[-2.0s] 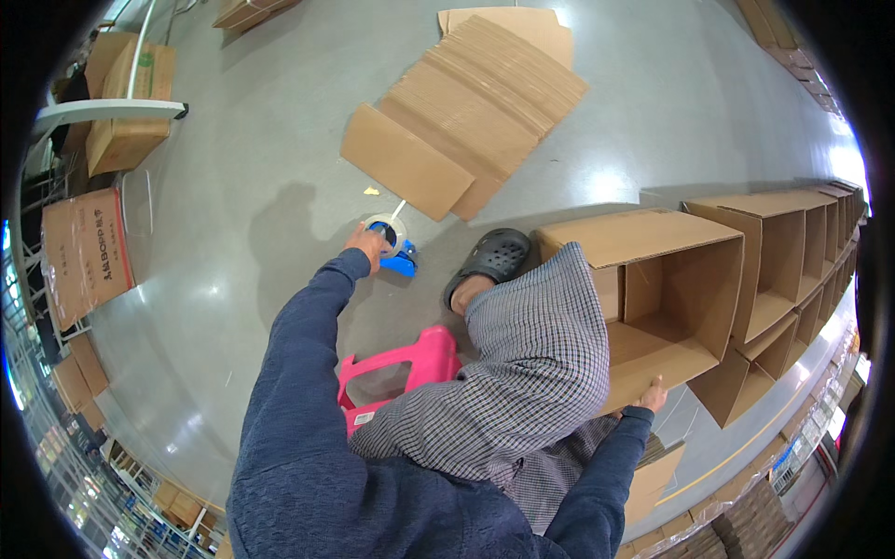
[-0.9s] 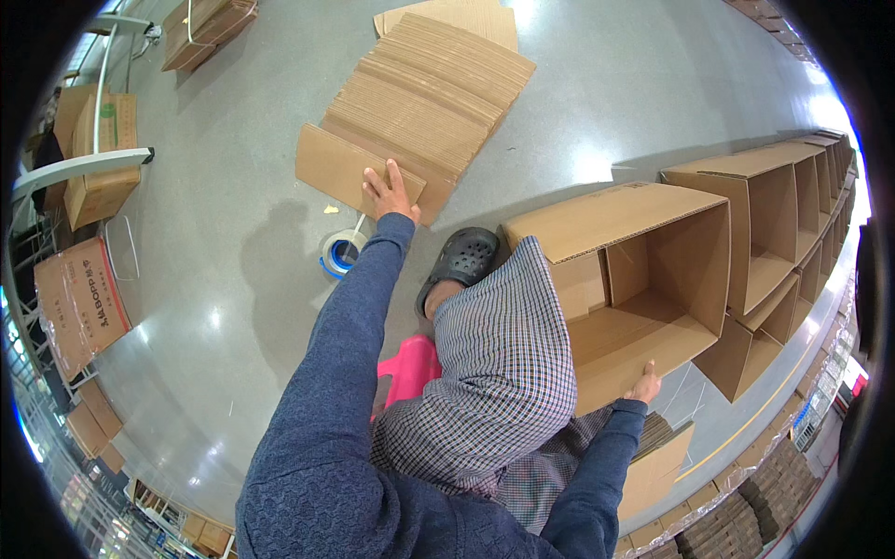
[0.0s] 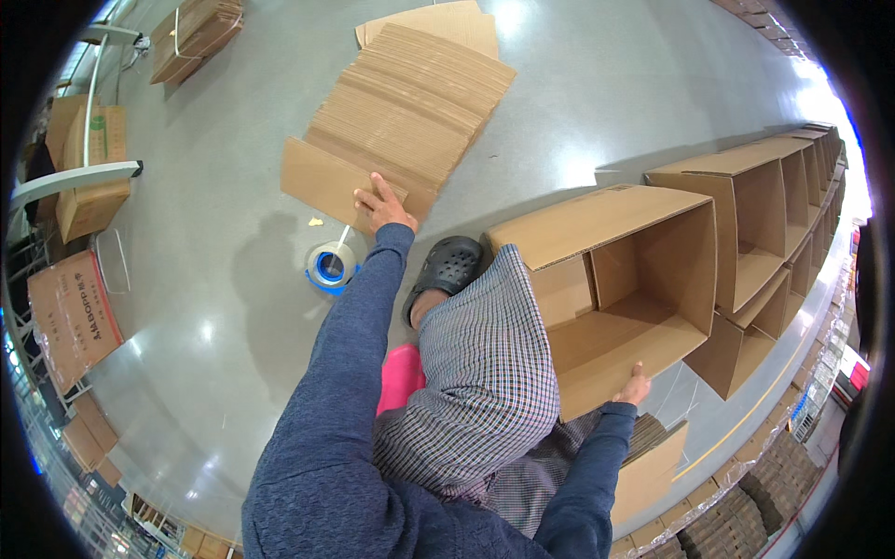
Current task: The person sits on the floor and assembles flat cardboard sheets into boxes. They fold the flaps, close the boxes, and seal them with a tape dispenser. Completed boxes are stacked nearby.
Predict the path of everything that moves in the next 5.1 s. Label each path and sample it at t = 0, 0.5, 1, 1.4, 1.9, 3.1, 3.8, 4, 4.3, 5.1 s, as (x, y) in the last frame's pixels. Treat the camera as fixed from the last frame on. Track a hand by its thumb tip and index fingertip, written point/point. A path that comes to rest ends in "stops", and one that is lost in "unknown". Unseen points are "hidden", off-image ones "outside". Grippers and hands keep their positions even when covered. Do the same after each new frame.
open cardboard box: (613, 291) (610, 291) (614, 289) (608, 291) (603, 292) (670, 538) outside (671, 552) outside outside
small cardboard insert sheet: (343, 186) (338, 182) (330, 182) (326, 184) (315, 192) (672, 418) (646, 462) stops
cardboard box with folding flaps: (649, 472) (649, 472) (649, 472) (649, 472) (649, 472) (649, 472) (649, 472) (649, 472) (649, 472) (615, 479)
left hand: (405, 216)/(372, 175) (374, 219)/(366, 184) (380, 211)/(372, 179) (373, 204)/(376, 189) (363, 215)/(366, 200) (611, 315)/(633, 323) (539, 298)/(541, 297) (549, 288)/(556, 284) (545, 305)/(577, 298) (522, 306)/(550, 295)
right hand: (640, 362)/(641, 357) (635, 359)/(637, 353) (622, 355)/(631, 350) (619, 361)/(625, 357) (620, 363)/(624, 358) (560, 364)/(555, 356) (593, 412)/(599, 396) (601, 468)/(606, 463) (565, 468)/(556, 459) (546, 474)/(541, 473)

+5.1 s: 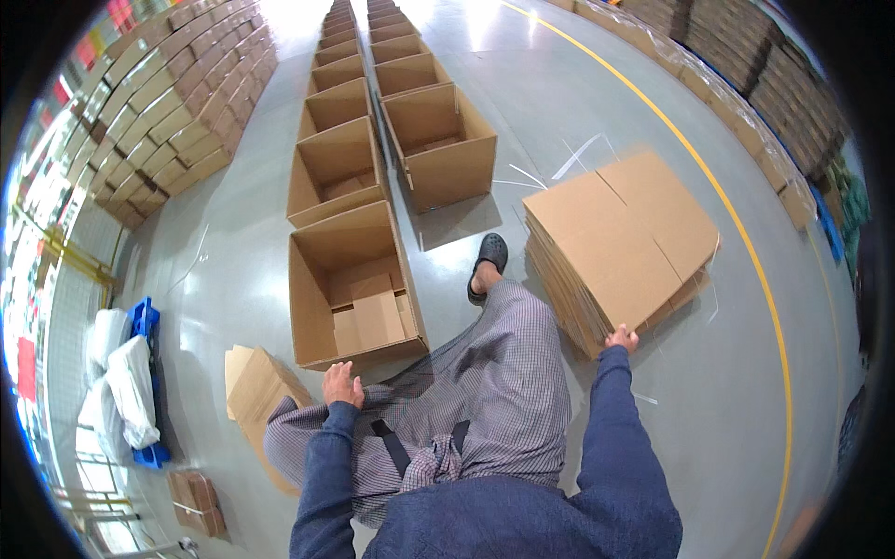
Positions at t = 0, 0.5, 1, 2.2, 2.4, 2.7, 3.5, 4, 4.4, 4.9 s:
open cardboard box: (354, 286) (354, 290) (356, 183) stops
cardboard box with folding flaps: (624, 235) (626, 236) (627, 234) (625, 209) (599, 232) (525, 276) (408, 258) (549, 378) (532, 322) (338, 208)
left hand: (357, 380)/(349, 362) (370, 388)/(362, 368) (404, 389)/(394, 373) (411, 389)/(407, 381) (413, 367)/(409, 354) (422, 321)/(425, 306) (368, 403)/(356, 380) (408, 409)/(409, 391) (387, 390)/(392, 376) (357, 317)/(355, 314)
right hand: (621, 324)/(626, 328) (616, 324)/(624, 330) (609, 323)/(617, 329) (632, 254)/(634, 263) (591, 287)/(593, 295) (499, 394)/(500, 385) (492, 267)/(468, 269) (523, 275)/(500, 270) (530, 261)/(510, 259) (461, 241)/(485, 245)

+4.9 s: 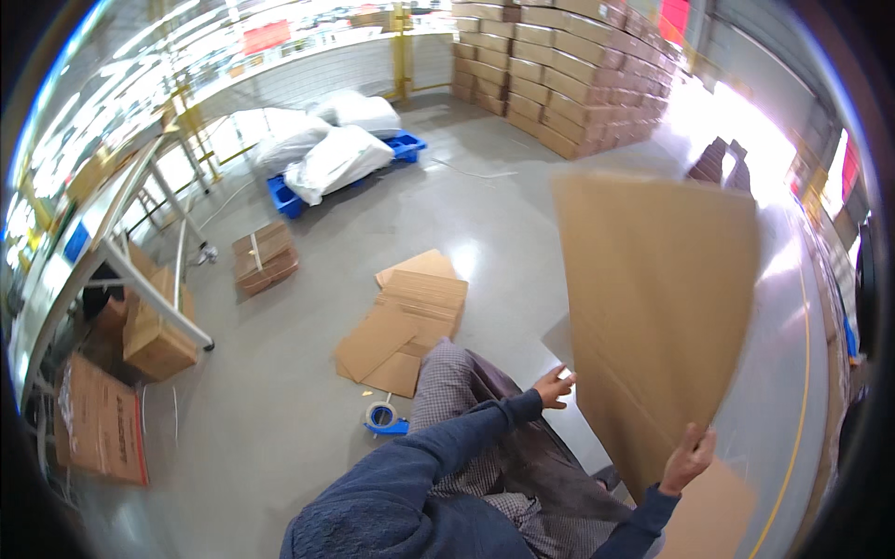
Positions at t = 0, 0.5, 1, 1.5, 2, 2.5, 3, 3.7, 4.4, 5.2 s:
cardboard box with folding flaps: (654, 314) (511, 347) (534, 359) (574, 386) (579, 413) (591, 403) (570, 412) (561, 421) (556, 428) (551, 429)
left hand: (575, 373)/(563, 366) (561, 372)/(521, 357) (562, 377)/(528, 349) (496, 383)/(509, 352) (514, 340)/(537, 341) (520, 388)/(525, 356) (507, 361)/(521, 342) (535, 414)/(542, 377) (509, 466)/(520, 450) (506, 351)/(502, 346)
right hand: (694, 424)/(691, 439) (549, 396)/(552, 389) (577, 388)/(573, 384) (644, 395)/(652, 375) (666, 441)/(671, 430) (657, 452)/(667, 439) (602, 492)/(624, 474) (560, 429)/(584, 406) (516, 450)/(526, 424) (628, 422)/(630, 425)

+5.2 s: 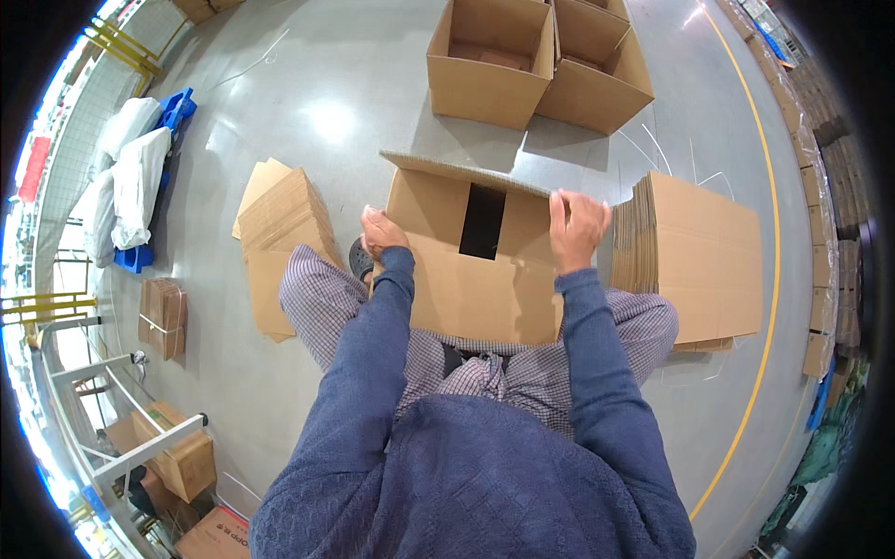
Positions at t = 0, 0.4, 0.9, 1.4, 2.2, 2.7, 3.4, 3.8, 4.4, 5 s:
blue tape dispenser: hidden hidden (330, 355) (330, 355) (350, 353) (276, 281) (530, 261) (523, 253) (533, 260) (529, 268)
cardboard box with folding flaps: (473, 259) (484, 256) (492, 261) (482, 250) (468, 256) (483, 256) (492, 262) (502, 261) (513, 259) (513, 259)
left hand: (371, 210)/(367, 206) (404, 209)/(392, 201) (399, 232)/(402, 237) (397, 197)/(385, 193) (367, 369)/(351, 361) (273, 282)/(276, 292) (502, 255)/(503, 246) (498, 239)/(501, 239) (512, 248)/(508, 248) (517, 261)/(491, 255)
right hand: (556, 205)/(560, 205) (567, 243)/(576, 242) (592, 251)/(589, 253) (520, 242)/(531, 217) (509, 249)/(518, 223) (520, 260)/(528, 239) (555, 258)/(562, 248) (559, 255)/(561, 246) (553, 256)/(537, 257) (578, 262)/(567, 269)

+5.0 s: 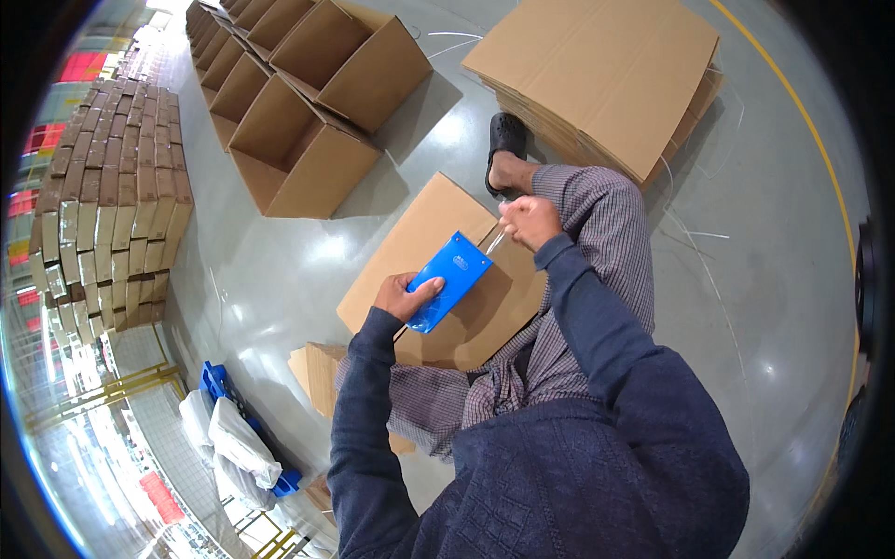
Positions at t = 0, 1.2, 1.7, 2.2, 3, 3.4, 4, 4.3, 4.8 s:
blue tape dispenser: (447, 281) (454, 269) (397, 330) (351, 396) (363, 392) (370, 384) (365, 375) (352, 380) (300, 394)
cardboard box with folding flaps: (442, 279) (432, 285) (437, 297) (467, 293) (400, 322) (398, 322) (420, 304) (435, 292) (435, 289)
left hand: (440, 282)/(429, 291) (476, 246)/(452, 260) (434, 317)/(418, 315) (370, 395)/(365, 400) (391, 383)/(395, 384) (401, 378)/(399, 373) (398, 368)/(395, 364) (393, 372)/(381, 371) (343, 374)/(333, 374)
right hand: (499, 208)/(501, 221) (474, 196)/(486, 198) (482, 192)/(500, 196) (503, 183)/(519, 180) (388, 325)/(375, 300) (395, 341)/(378, 325) (410, 381)/(413, 365) (412, 378)/(420, 356) (437, 360)/(424, 356)

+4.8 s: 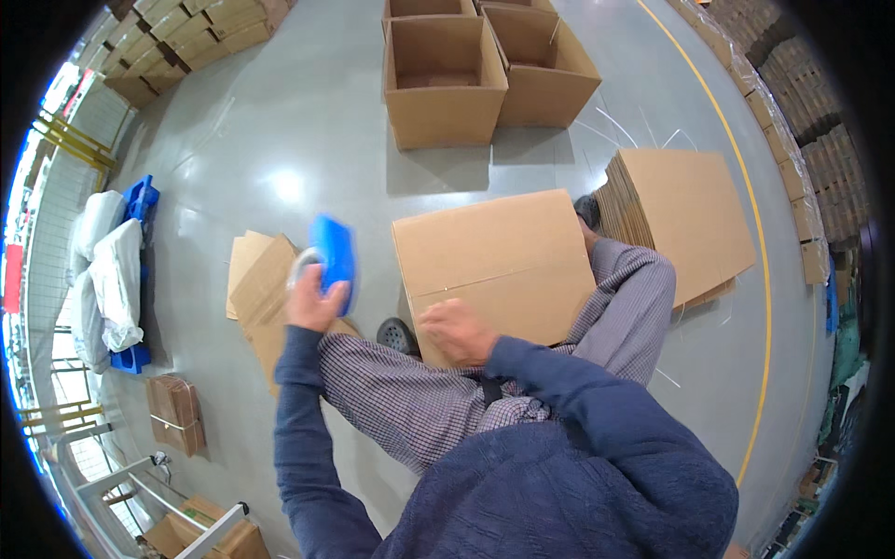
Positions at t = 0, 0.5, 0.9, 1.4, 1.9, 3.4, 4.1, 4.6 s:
blue tape dispenser: (327, 266) (514, 261) (518, 223) (518, 223) (518, 223) (510, 282) (542, 339) (516, 326)
cardboard box with folding flaps: (494, 275) (489, 271) (505, 238) (486, 243) (485, 242) (502, 206) stops
left hand: (343, 285)/(327, 278) (501, 281)/(495, 267) (407, 234)/(389, 231) (384, 279)/(394, 301) (412, 257)/(400, 251) (444, 317)/(490, 280) (463, 367)/(493, 328) (466, 360)/(464, 322)
right hand: (443, 337)/(434, 325) (573, 299)/(592, 313) (546, 281)/(564, 267) (567, 228)/(567, 222) (544, 265)/(559, 249) (519, 287)/(517, 242) (552, 331)/(536, 313) (533, 305)/(525, 307)

